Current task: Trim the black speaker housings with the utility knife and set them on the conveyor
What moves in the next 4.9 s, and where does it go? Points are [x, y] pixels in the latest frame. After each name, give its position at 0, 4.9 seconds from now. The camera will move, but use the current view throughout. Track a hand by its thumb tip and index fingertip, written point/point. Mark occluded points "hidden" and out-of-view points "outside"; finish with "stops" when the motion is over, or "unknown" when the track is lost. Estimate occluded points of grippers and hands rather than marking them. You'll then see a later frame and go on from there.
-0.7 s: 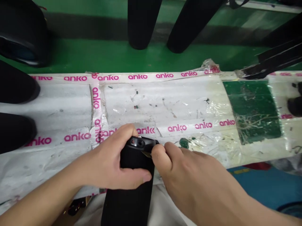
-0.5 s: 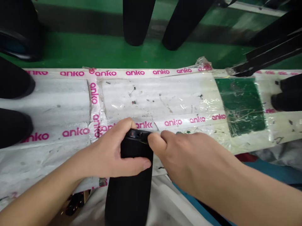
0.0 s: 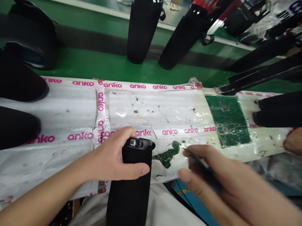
black speaker housing: [130, 187] [139, 147]
blue utility knife: [204, 169] [192, 146]
left hand: [147, 166]/[131, 149] [141, 146]/[141, 126]
right hand: [173, 176]/[175, 158] [201, 122]/[190, 122]

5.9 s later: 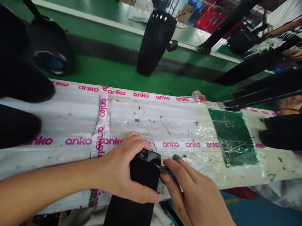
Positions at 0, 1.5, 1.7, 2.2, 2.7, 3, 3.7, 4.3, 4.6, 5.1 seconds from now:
black speaker housing: [135, 198] [137, 208] [138, 209] [137, 206] [138, 204] [139, 203] [134, 211] [143, 206] [150, 205] [164, 200]
blue utility knife: [172, 178] [223, 198] [175, 179] [164, 171] [164, 172] [164, 171] [170, 187] [177, 202] [183, 204] [202, 203]
left hand: [159, 205]/[151, 157] [155, 183]/[143, 163] [156, 184]/[145, 164] [156, 185]/[144, 163] [155, 184]/[144, 162] [152, 183]/[144, 163] [154, 183]/[139, 162] [150, 191]/[151, 158] [150, 204]/[152, 160] [167, 204]/[156, 145]
right hand: [166, 174]/[163, 162] [206, 193]/[198, 184] [177, 179]/[173, 172] [171, 170]/[166, 165] [171, 168]/[167, 164] [181, 173]/[169, 171] [205, 177]/[192, 182] [157, 198]/[165, 162] [171, 192]/[170, 164] [176, 206]/[192, 168]

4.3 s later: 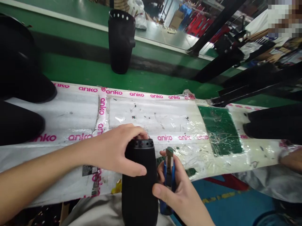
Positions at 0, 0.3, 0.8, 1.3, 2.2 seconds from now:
black speaker housing: [140, 185] [146, 185] [158, 179] [171, 174] [119, 195]
blue utility knife: [168, 181] [174, 184] [188, 179] [199, 166] [164, 177]
left hand: [145, 171]/[146, 146] [145, 181]/[147, 148] [160, 181]/[150, 136] [158, 168]/[153, 142] [131, 193]/[136, 155]
right hand: [151, 176]/[159, 152] [163, 172]/[164, 154] [166, 181]/[182, 154] [184, 161]/[190, 149] [168, 178]/[160, 167]

